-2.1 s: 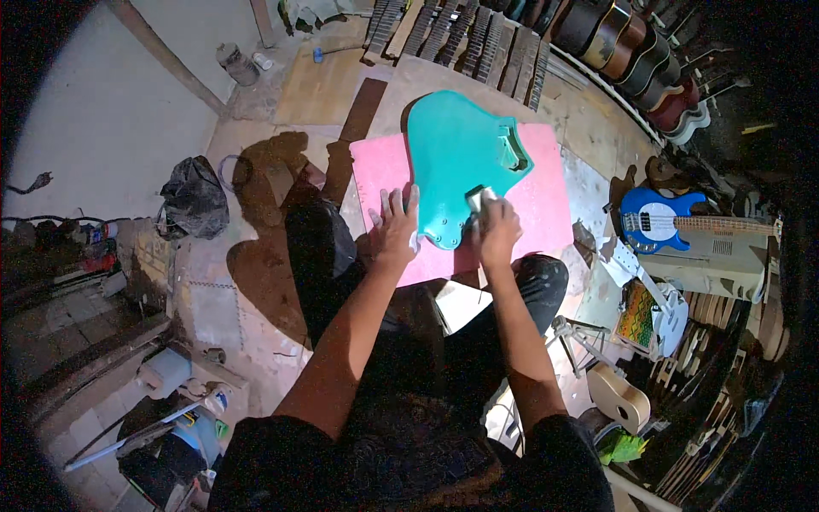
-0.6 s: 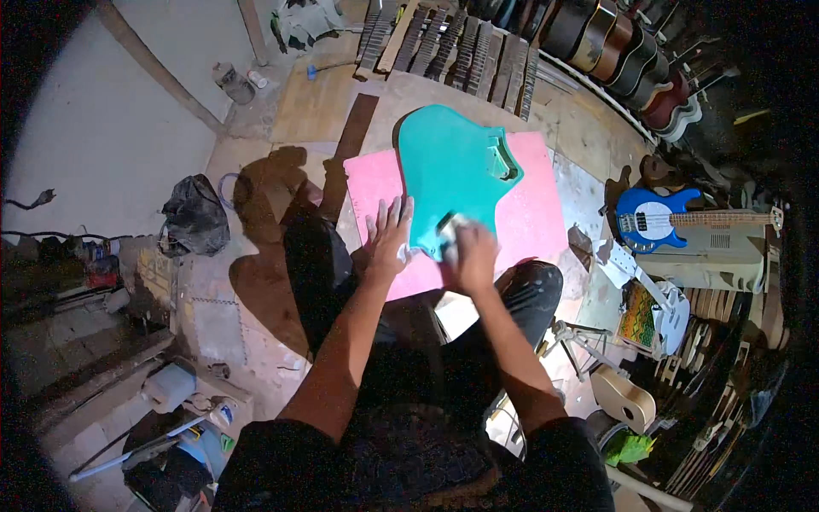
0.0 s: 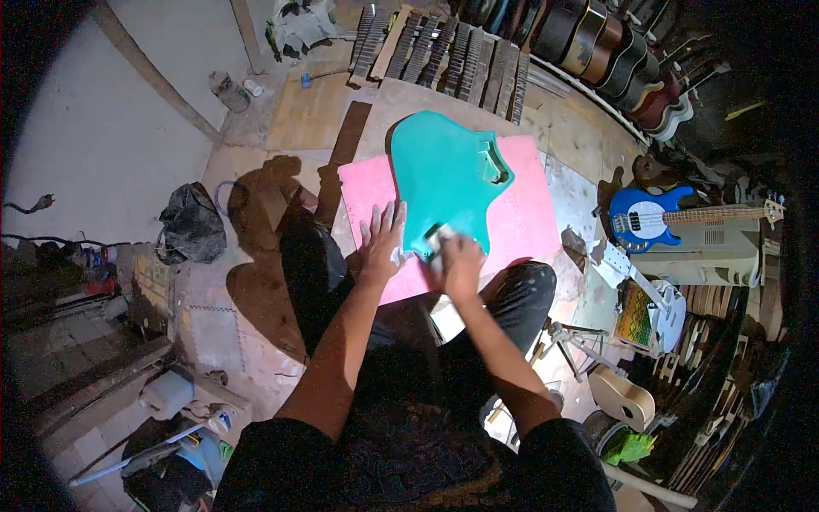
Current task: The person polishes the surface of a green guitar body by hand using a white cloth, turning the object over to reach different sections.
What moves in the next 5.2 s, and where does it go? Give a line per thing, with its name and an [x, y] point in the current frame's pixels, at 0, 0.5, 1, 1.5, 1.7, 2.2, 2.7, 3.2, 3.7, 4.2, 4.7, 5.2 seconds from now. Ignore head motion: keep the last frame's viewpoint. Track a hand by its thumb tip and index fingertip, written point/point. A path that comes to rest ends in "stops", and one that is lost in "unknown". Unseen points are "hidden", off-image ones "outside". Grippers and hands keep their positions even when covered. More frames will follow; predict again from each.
folded white polishing cloth: [440, 237] [425, 254] [447, 232] [463, 219] [429, 257] [438, 237] [465, 215] [470, 207] [448, 217] [422, 238] [422, 245] [441, 226]
right hand: [440, 251]/[443, 232] [433, 265]/[434, 244] [446, 255]/[449, 231] [449, 248]/[456, 224] [437, 269]/[436, 248] [444, 256]/[445, 233] [456, 240]/[461, 216] [453, 237]/[458, 213] [441, 242]/[448, 220] [433, 252]/[435, 229] [432, 255]/[434, 232] [442, 246]/[445, 224]

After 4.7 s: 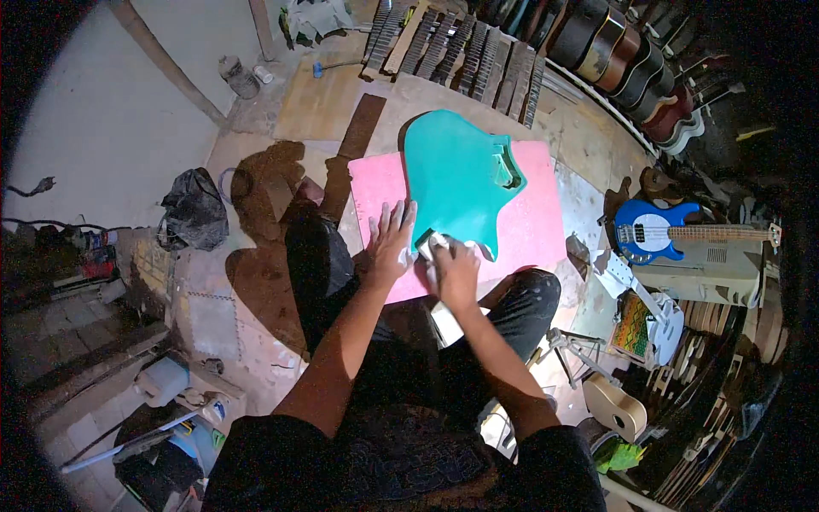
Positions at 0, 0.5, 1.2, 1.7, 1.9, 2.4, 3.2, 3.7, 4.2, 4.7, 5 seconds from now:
folded white polishing cloth: [433, 246] [453, 227] [440, 239] [508, 221] [502, 232] [477, 251] [475, 234] [476, 231] [466, 254] [462, 264] [462, 238]
left hand: [414, 253]/[413, 203] [417, 253]/[414, 203] [415, 253]/[412, 202] [423, 265]/[447, 227] [432, 271]/[459, 231] [424, 223]/[405, 193] [435, 234]/[408, 187] [427, 254]/[407, 185] stops
right hand: [442, 256]/[446, 233] [453, 248]/[457, 226] [444, 251]/[450, 234] [500, 223]/[515, 210] [500, 236]/[509, 226] [472, 258]/[485, 244] [475, 254]/[475, 239] [477, 251]/[477, 237] [471, 263]/[472, 251] [466, 269]/[465, 256] [466, 252]/[466, 235]

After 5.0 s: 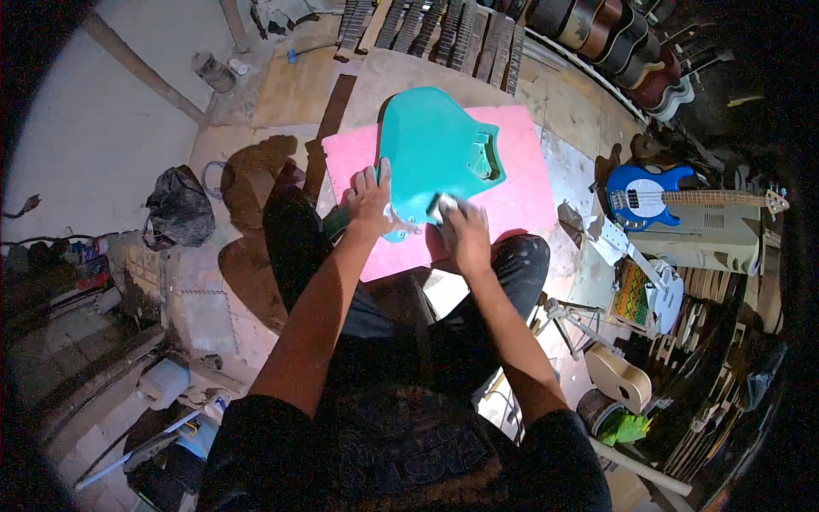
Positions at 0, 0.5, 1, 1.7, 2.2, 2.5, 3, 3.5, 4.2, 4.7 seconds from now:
folded white polishing cloth: [443, 207] [445, 230] [447, 230] [461, 184] [453, 200] [490, 178] [480, 189] [450, 200] [486, 180] [481, 183]
left hand: [410, 231]/[382, 159] [409, 230]/[380, 158] [406, 232]/[379, 159] [395, 219]/[383, 160] [409, 234]/[380, 160] stops
right hand: [448, 221]/[447, 204] [449, 238]/[446, 220] [448, 239]/[448, 220] [460, 205]/[461, 190] [458, 218]/[459, 195] [477, 200]/[482, 181] [470, 207]/[473, 190] [458, 216]/[462, 199] [479, 201]/[484, 180] [471, 201]/[473, 183]

